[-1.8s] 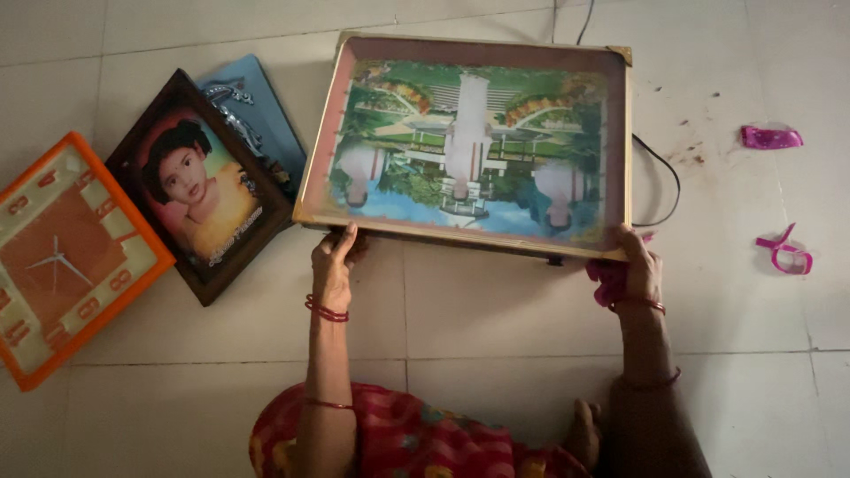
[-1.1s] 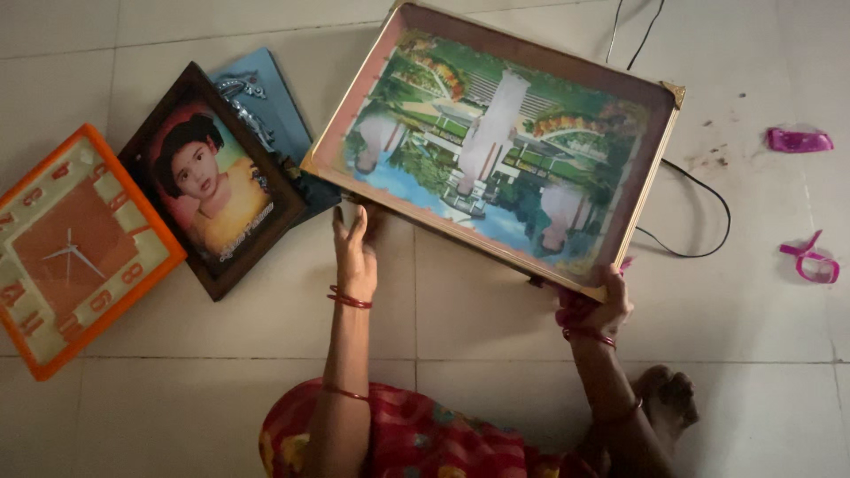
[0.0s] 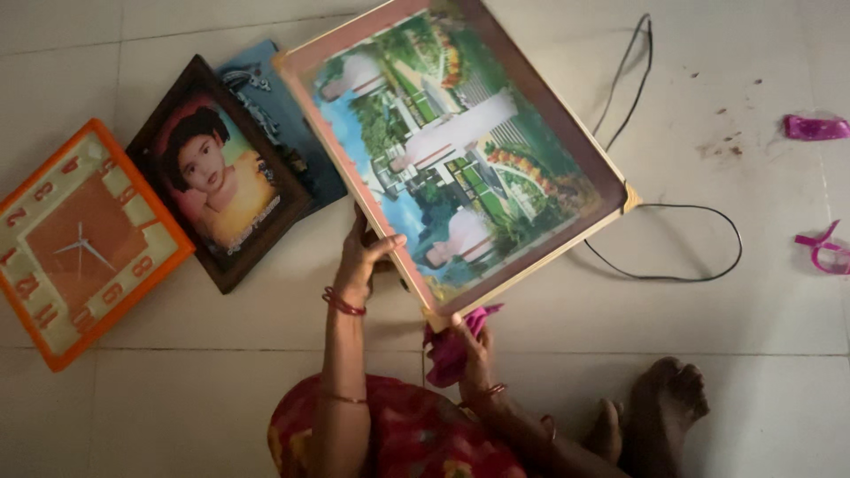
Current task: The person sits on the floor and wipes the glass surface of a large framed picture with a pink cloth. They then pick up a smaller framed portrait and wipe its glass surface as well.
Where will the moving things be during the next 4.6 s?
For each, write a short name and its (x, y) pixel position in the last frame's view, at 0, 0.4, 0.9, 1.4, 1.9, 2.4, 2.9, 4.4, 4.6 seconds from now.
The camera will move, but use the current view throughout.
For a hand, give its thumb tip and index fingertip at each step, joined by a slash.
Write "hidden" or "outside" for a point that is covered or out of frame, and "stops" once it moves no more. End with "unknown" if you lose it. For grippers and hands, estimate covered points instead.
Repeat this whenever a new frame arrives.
large gold-framed garden picture: (452, 143) (451, 140) (435, 137) (443, 133) (477, 126) (479, 143) (489, 154) (496, 133) (494, 141)
pink wiping cloth: (452, 349) (510, 294) (574, 241) (576, 241) (618, 209) (642, 159) (686, 150) (674, 107) (646, 71)
left hand: (400, 239)/(374, 200) (370, 226)/(364, 194) (355, 205)/(352, 192) (359, 197)/(352, 188) (404, 203)/(389, 202) (450, 236)/(427, 252) (380, 166)/(366, 170) (357, 214)/(341, 184) (356, 218)/(346, 182)
right hand: (457, 320)/(449, 318) (505, 299)/(504, 296) (563, 238)/(568, 232) (570, 237)/(574, 231) (623, 195)/(627, 198) (639, 148)/(639, 143) (672, 139)/(669, 144) (669, 98)/(682, 88) (635, 66)/(652, 59)

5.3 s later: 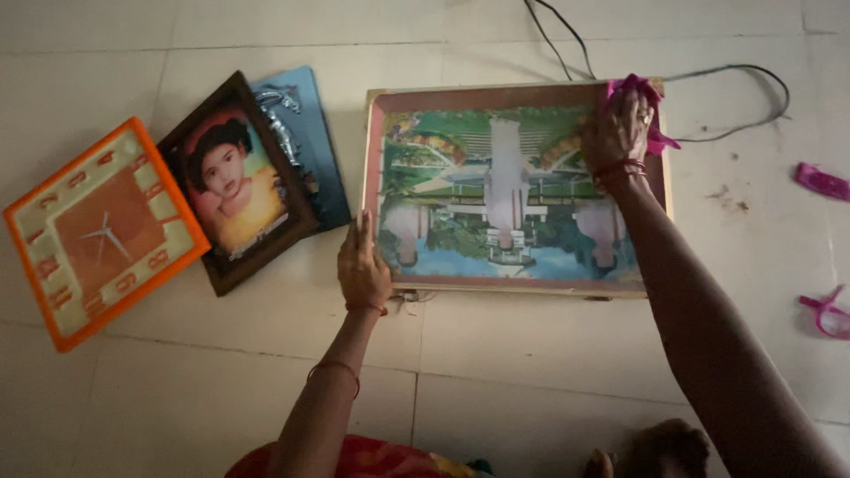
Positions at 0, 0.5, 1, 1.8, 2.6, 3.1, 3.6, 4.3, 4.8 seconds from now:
pink wiping cloth: (634, 101) (631, 101) (637, 92) (508, 92) (507, 142) (517, 124) (501, 102) (509, 97) (449, 105)
left hand: (374, 244)/(367, 211) (367, 242)/(363, 208) (371, 233)/(363, 202) (387, 234)/(370, 200) (388, 234)/(385, 198) stops
right hand: (588, 118)/(616, 85) (594, 121)/(612, 93) (602, 104)/(618, 99) (496, 117)/(493, 86) (513, 170)/(492, 137) (509, 155)/(494, 118) (487, 134)/(483, 95) (490, 119)/(492, 92) (450, 138)/(419, 119)

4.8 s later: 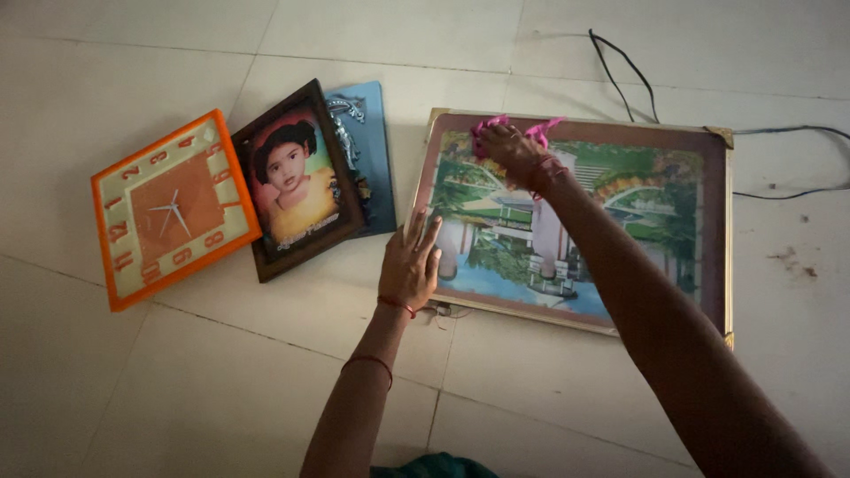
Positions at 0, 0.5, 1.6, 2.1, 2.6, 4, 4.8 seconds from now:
pink wiping cloth: (502, 135) (468, 138) (456, 136) (516, 167) (558, 196) (577, 207) (584, 255)
left hand: (437, 250)/(437, 216) (437, 251)/(437, 217) (439, 252)/(436, 217) (435, 248)/(433, 215) (434, 246)/(436, 214) (503, 237)/(495, 204) (502, 237)/(494, 202)
right hand: (500, 167)/(472, 146) (459, 173)/(441, 147) (456, 167)/(434, 146) (499, 183)/(502, 154) (569, 218)/(534, 196) (573, 235)/(558, 199) (598, 259)/(568, 251)

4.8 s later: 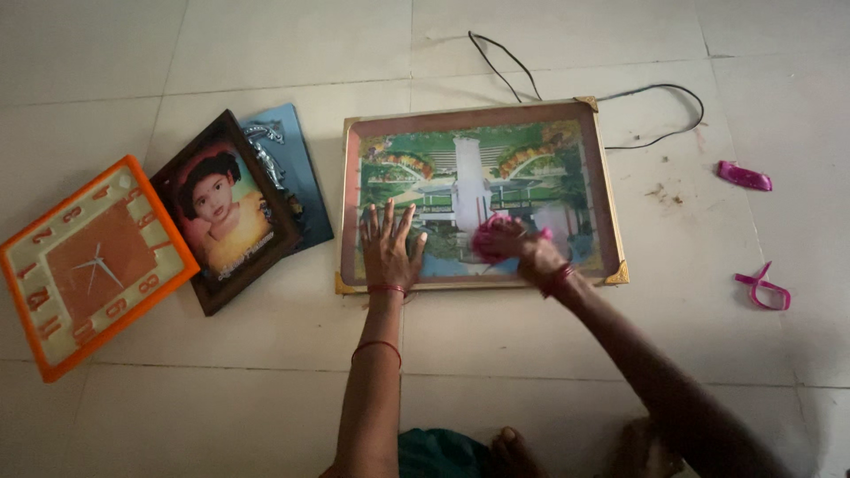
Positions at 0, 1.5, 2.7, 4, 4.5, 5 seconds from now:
pink wiping cloth: (498, 239) (525, 213) (532, 213) (497, 224) (491, 214) (487, 200)
left hand: (423, 234)/(411, 203) (424, 233)/(413, 204) (437, 255)/(420, 219) (433, 258)/(417, 223) stops
right hand: (510, 241)/(483, 238) (524, 229)/(508, 216) (510, 261)/(512, 230) (507, 250)/(485, 238) (503, 232)/(476, 227) (510, 214)/(478, 212)

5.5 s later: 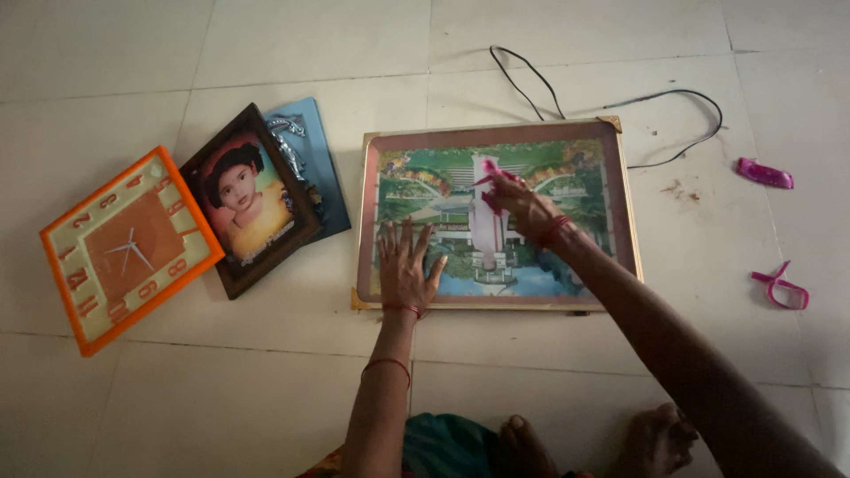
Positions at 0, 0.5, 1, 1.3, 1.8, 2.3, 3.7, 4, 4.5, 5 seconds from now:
pink wiping cloth: (498, 186) (485, 190) (543, 135) (582, 130) (594, 164) (592, 139) (587, 169) (570, 196) (578, 186) (576, 174)
right hand: (511, 192)/(492, 192) (513, 200)/(478, 190) (541, 161)/(533, 129) (568, 157)/(575, 125) (582, 186)/(587, 158) (573, 152)/(583, 137) (569, 192)/(586, 165) (577, 223)/(567, 191) (578, 199)/(578, 168) (575, 188)/(583, 170)

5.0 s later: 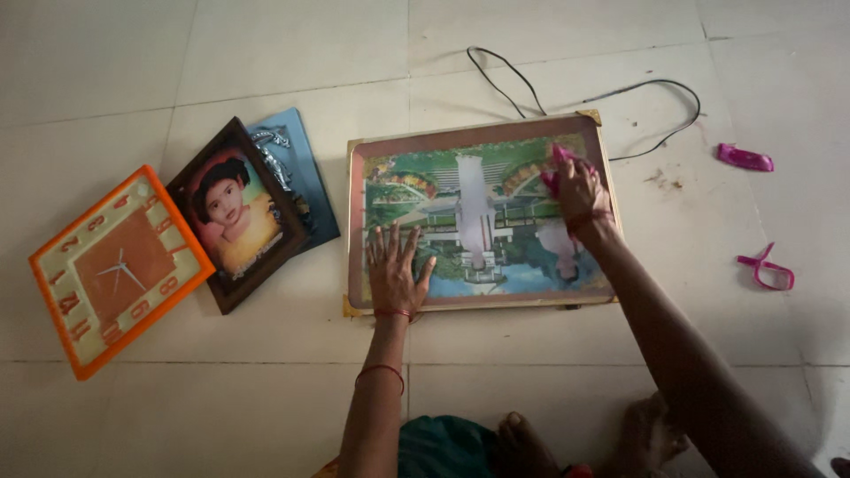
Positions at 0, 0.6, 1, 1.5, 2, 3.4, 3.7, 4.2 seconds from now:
pink wiping cloth: (562, 167) (566, 141) (503, 141) (569, 130) (513, 131) (369, 211) (394, 176) (391, 175)
left hand: (433, 257)/(417, 225) (435, 259)/(418, 227) (435, 258)/(418, 226) (434, 258)/(417, 226) (433, 259)/(416, 227) (407, 252)/(396, 240) (355, 252)/(341, 239) (339, 251)/(342, 244)
right hand: (562, 182)/(568, 163) (553, 158)/(563, 130) (512, 165)/(497, 144) (557, 153)/(558, 123) (499, 161)/(504, 131) (375, 226)/(352, 210) (390, 180)/(383, 171) (409, 195)/(386, 173)

